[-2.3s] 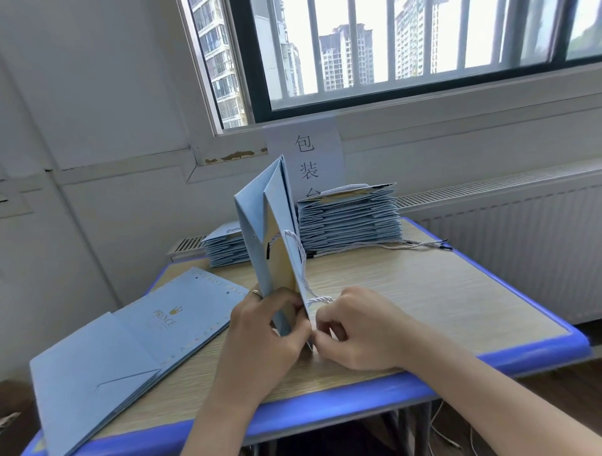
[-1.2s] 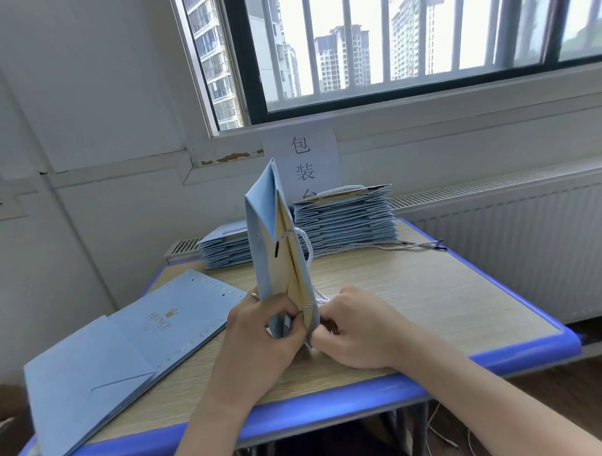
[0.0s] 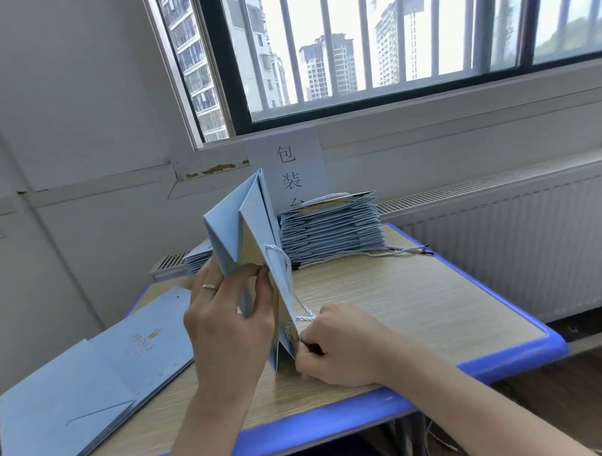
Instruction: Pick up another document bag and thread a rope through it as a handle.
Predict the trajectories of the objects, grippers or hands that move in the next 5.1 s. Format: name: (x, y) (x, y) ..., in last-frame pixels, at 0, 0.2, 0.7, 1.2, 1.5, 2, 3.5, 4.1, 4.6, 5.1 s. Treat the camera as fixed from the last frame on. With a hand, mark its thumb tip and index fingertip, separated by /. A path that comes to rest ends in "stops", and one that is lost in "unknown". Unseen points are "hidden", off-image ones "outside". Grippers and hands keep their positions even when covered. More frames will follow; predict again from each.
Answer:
light blue paper bag: (254, 246) (252, 248) (251, 251) (243, 254) (255, 249) (261, 260) (259, 256) (257, 258) stops
left hand: (260, 275)/(256, 273) (264, 291)/(260, 291) (253, 266)/(257, 266) (239, 262)/(223, 267) (254, 264)/(256, 259) (268, 290)/(272, 292) (267, 272)/(270, 268) (267, 284)/(277, 286) (265, 288)/(277, 293) (269, 293)/(282, 301)
right hand: (298, 340)/(335, 347) (298, 340)/(335, 347) (297, 340)/(325, 351) (300, 339)/(333, 348) (300, 342)/(336, 345) (296, 346)/(329, 355) (296, 343)/(333, 343) (297, 341)/(330, 347) (296, 343)/(321, 353) (297, 344)/(326, 350)

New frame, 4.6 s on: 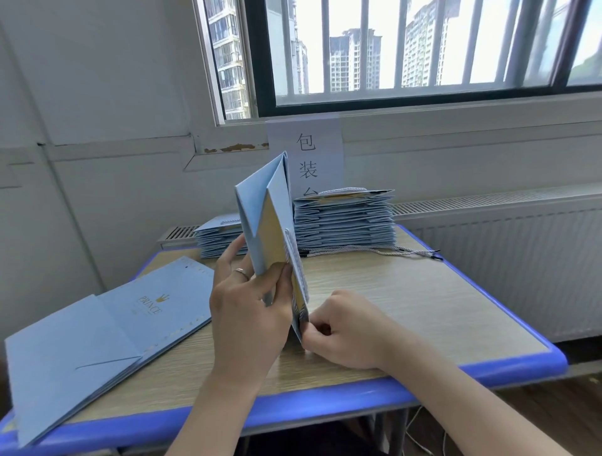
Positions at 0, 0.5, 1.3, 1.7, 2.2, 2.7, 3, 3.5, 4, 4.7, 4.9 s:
light blue paper bag: (273, 237) (276, 240) (275, 242) (281, 242) (284, 243) (285, 238) (297, 241) (305, 246) (313, 287) (306, 211) (291, 222)
white rope with black tips: (297, 263) (298, 261) (297, 262) (300, 262) (300, 263) (304, 259) (315, 257) (304, 270) (305, 273) (309, 277) (286, 224)
left hand: (282, 266)/(291, 273) (286, 271)/(295, 282) (304, 306)/(310, 307) (303, 307)/(310, 320) (301, 309)/(308, 322) (296, 272)/(310, 273) (306, 283)/(321, 286) (304, 286)/(314, 266) (292, 282)/(317, 268) (290, 233)/(270, 193) (308, 253)/(278, 208)
right hand: (303, 324)/(324, 337) (304, 325)/(330, 336) (307, 320)/(338, 335) (306, 323)/(340, 334) (307, 323)/(339, 335) (307, 325)/(339, 333) (308, 325)/(340, 336) (301, 322)/(335, 339) (334, 307)/(351, 280) (339, 234)/(326, 235) (318, 247)/(315, 270)

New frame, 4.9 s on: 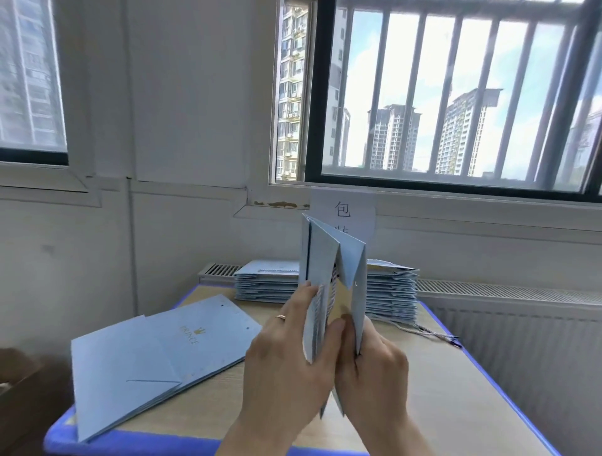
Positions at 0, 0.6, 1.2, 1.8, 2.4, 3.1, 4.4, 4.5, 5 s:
light blue paper bag: (333, 293) (312, 309) (321, 313) (314, 318) (316, 318) (312, 318) (300, 310) stops
white rope with black tips: (330, 296) (302, 355) (334, 385) (329, 352) (308, 361) (294, 376) (280, 298) stops
left hand: (345, 324)/(324, 281) (312, 352)/(304, 332) (310, 330)/(308, 303) (289, 365)/(303, 368) (274, 372)/(281, 374) (320, 374)/(310, 378) (303, 340)/(307, 323) (301, 340)/(307, 326) (297, 342)/(305, 345)
right hand: (351, 319)/(344, 337) (312, 365)/(312, 329) (311, 360)/(318, 336) (336, 361)/(338, 342) (332, 348)/(339, 342) (327, 357)/(334, 344) (373, 361)/(362, 332) (426, 339)/(411, 323) (477, 350)/(458, 346)

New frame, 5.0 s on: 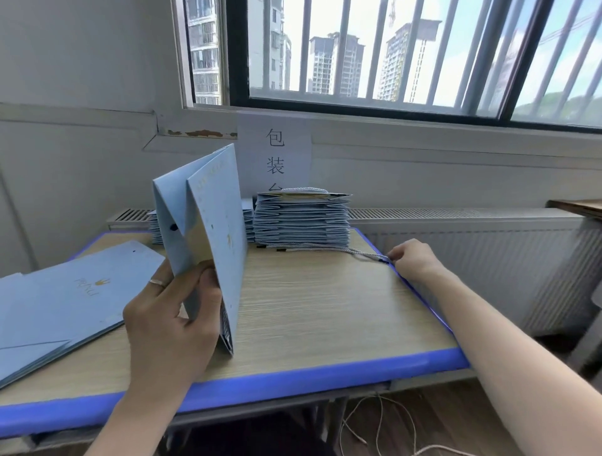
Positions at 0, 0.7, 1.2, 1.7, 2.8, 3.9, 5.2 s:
light blue paper bag: (207, 240) (202, 240) (198, 237) (200, 235) (212, 217) (211, 218) (205, 233)
white rope with black tips: (174, 228) (168, 227) (173, 227) (178, 225) (188, 219) hidden (185, 218)
white rope with black tips: (339, 249) (343, 229) (291, 206) (285, 281) (269, 312) (227, 257) (224, 278)
left hand: (204, 274)/(220, 278) (199, 273)/(218, 278) (200, 275)/(221, 278) (208, 269)/(222, 243) (210, 228)/(209, 211) (205, 237)/(213, 220) (205, 257)/(204, 259)
right hand: (402, 264)/(385, 263) (374, 194)/(373, 192) (333, 139)/(327, 130) (292, 183)/(315, 212) (232, 224)/(238, 252) (207, 266)/(228, 269) (222, 281)/(223, 275)

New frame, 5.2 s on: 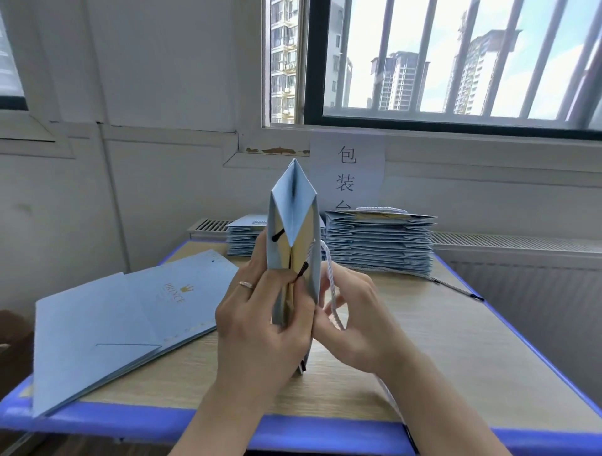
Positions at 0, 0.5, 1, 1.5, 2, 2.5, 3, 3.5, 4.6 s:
light blue paper bag: (293, 252) (294, 249) (290, 247) (287, 250) (294, 253) (293, 252) (299, 250) (315, 261) (303, 248)
white rope with black tips: (277, 235) (281, 234) (280, 234) (275, 235) (282, 233) (283, 231) (292, 232) (297, 230) (293, 235)
white rope with black tips: (335, 310) (329, 309) (325, 333) (327, 290) (329, 318) (331, 314) (312, 326) (347, 304) (336, 310)
left hand: (295, 278)/(293, 280) (308, 287)/(304, 295) (299, 316)/(292, 326) (300, 316)/(295, 329) (305, 323)/(302, 333) (307, 342)/(298, 329) (299, 338)/(300, 335) (317, 336)/(288, 332) (294, 333)/(315, 306)
right hand: (307, 304)/(307, 298) (304, 310)/(312, 302) (347, 375)/(358, 377) (371, 317)/(357, 314) (364, 316)/(357, 329) (374, 308)/(370, 333) (327, 346)/(345, 347) (334, 329)/(361, 342) (355, 355)/(363, 323)

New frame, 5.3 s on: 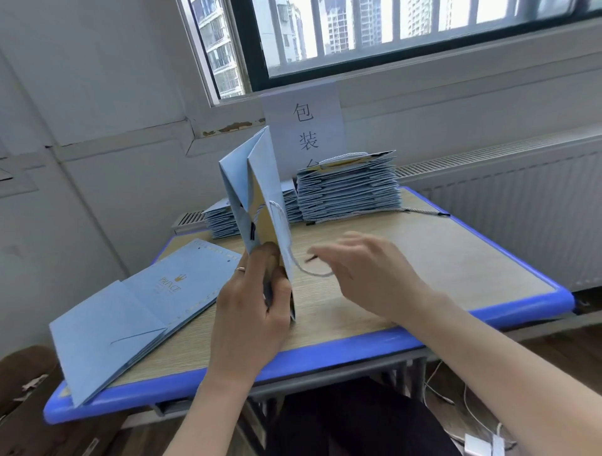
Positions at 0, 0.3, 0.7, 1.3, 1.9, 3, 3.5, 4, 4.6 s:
light blue paper bag: (261, 212) (258, 210) (259, 210) (259, 211) (261, 214) (288, 212) (280, 215) (265, 219) (265, 213)
white rope with black tips: hidden hidden hidden hidden hidden (276, 196) (267, 198) (230, 206) (245, 207)
white rope with black tips: (295, 261) (286, 243) (286, 240) (286, 237) (290, 239) (312, 229) (302, 228) (300, 232) (311, 227)
left hand: (279, 273)/(285, 258) (278, 274)/(283, 260) (280, 275)/(286, 261) (282, 279)/(285, 272) (287, 279)/(292, 271) (300, 297)/(298, 297) (297, 289)/(303, 287) (259, 247)/(258, 235) (287, 249)/(293, 249)
right hand: (335, 258)/(315, 258) (309, 283)/(304, 295) (308, 281)/(306, 290) (301, 267)/(289, 264) (304, 272)/(317, 286) (304, 279)/(324, 297) (305, 274)/(332, 293) (315, 277)/(338, 296) (317, 274)/(339, 294)

